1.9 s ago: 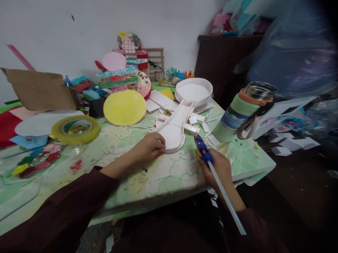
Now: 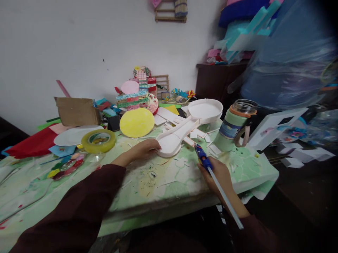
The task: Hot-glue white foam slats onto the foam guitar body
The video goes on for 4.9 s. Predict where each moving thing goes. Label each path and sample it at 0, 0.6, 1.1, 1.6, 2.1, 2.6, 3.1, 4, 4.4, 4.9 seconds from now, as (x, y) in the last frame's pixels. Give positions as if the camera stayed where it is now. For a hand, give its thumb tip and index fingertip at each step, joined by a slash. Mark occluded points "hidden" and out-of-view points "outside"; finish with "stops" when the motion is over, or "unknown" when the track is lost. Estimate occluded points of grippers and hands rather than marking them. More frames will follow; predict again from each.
blue hot glue gun: (203, 159) (169, 168) (166, 170) (168, 172) (167, 172) (169, 172) (169, 172) (195, 167) (194, 157) (190, 159)
white foam guitar body: (186, 127) (184, 126) (179, 127) (175, 128) (176, 128) (177, 127) (177, 126) (177, 127) (168, 123) (168, 122)
left hand: (156, 150)/(160, 151) (158, 151)/(163, 150) (159, 153)/(164, 151) (159, 152)/(163, 150) (159, 153)/(163, 151) (160, 154)/(164, 152) (160, 154)/(163, 153) (157, 153)/(161, 152) (154, 149)/(157, 146) (153, 148)/(157, 143)
right hand: (198, 164)/(203, 167) (167, 174)/(172, 174) (169, 178)/(171, 177) (170, 178)/(172, 179) (172, 178)/(172, 178) (171, 178)/(174, 179) (173, 179)/(175, 180) (198, 174)/(200, 174) (195, 164)/(200, 161) (175, 151)/(178, 149)

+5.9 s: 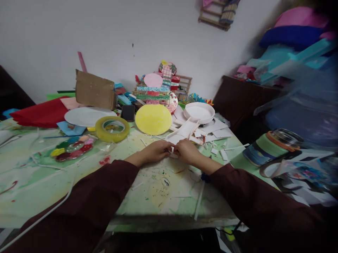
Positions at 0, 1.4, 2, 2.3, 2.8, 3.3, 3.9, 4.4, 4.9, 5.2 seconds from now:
white foam guitar body: (189, 129) (191, 127) (192, 128) (193, 128) (192, 130) (185, 134) (185, 132) (186, 131) (185, 135) (186, 135)
yellowish roll of clear tape: (112, 129) (111, 122) (152, 156) (154, 157) (142, 150) (127, 154) stops
left hand: (168, 154)/(175, 149) (126, 138)/(120, 136) (163, 173)/(156, 168) (171, 170)/(162, 165) (156, 166)/(150, 163) (138, 169)/(133, 164) (172, 146)/(168, 146) stops
right hand: (175, 153)/(176, 154) (177, 152)/(176, 153) (173, 151)/(173, 151) (171, 150)/(172, 148) (161, 147)/(162, 146) (151, 146)/(152, 146) (176, 143)/(175, 141) (173, 144)/(174, 141) (182, 150)/(181, 149) (179, 153)/(178, 152)

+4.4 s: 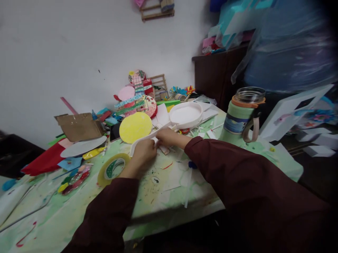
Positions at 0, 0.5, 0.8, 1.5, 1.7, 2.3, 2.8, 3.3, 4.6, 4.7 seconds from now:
blue hot glue gun: (192, 164) (192, 164) (192, 164) (192, 164) (192, 164) (192, 164) (196, 159) (197, 155) (172, 145) (172, 144)
right hand: (158, 144)/(160, 140) (167, 146)/(168, 146) (164, 150)/(165, 149) (164, 148)/(164, 149) (164, 148)/(164, 149) (165, 149)/(165, 148) (205, 165)/(205, 159) (203, 163)/(204, 159) (164, 150)/(167, 151) (163, 149)/(169, 151)

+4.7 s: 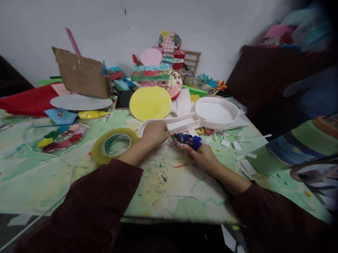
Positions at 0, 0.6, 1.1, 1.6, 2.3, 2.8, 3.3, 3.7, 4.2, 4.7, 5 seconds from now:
blue hot glue gun: (190, 141) (189, 141) (189, 141) (207, 135) (208, 159) (210, 178) (213, 183) stops
left hand: (170, 131)/(164, 133) (169, 131)/(165, 133) (170, 131)/(164, 133) (169, 134)/(165, 135) (170, 134)/(166, 135) (170, 134)/(165, 135) (170, 134)/(165, 134) (170, 134)/(166, 134) (169, 133)/(166, 134) (163, 148)/(158, 141) (162, 145)/(157, 142)
right hand: (183, 145)/(184, 148) (181, 144)/(182, 143) (181, 145)/(181, 142) (198, 137)/(199, 149) (207, 167)/(210, 163) (218, 180)/(213, 164) (196, 125)/(194, 127) (201, 119)/(193, 120) (173, 134)/(169, 133) stops

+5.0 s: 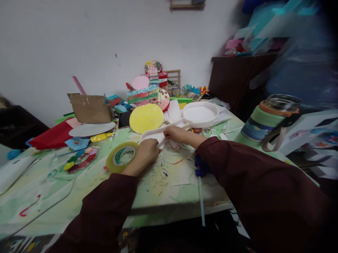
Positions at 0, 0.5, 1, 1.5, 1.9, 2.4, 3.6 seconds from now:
left hand: (160, 149)/(156, 147) (160, 149)/(157, 148) (160, 148)/(158, 148) (161, 148)/(159, 148) (160, 150)/(159, 148) (159, 149)/(157, 149) (137, 144)/(138, 141)
right hand: (168, 138)/(166, 139) (168, 141)/(163, 140) (165, 145)/(161, 144) (166, 147)/(162, 145) (165, 143)/(160, 145) stops

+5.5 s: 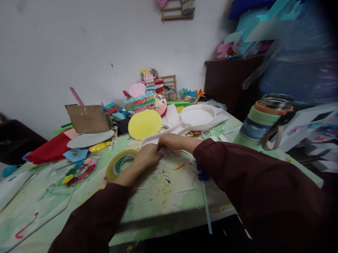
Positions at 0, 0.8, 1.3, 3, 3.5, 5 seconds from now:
blue hot glue gun: (203, 173) (203, 173) (206, 163) (177, 153) (180, 150) (198, 169)
right hand: (165, 148)/(161, 150) (202, 161)/(201, 150) (216, 171)/(211, 162) (177, 158)/(177, 161) (179, 155)/(184, 159) (167, 144)/(168, 143)

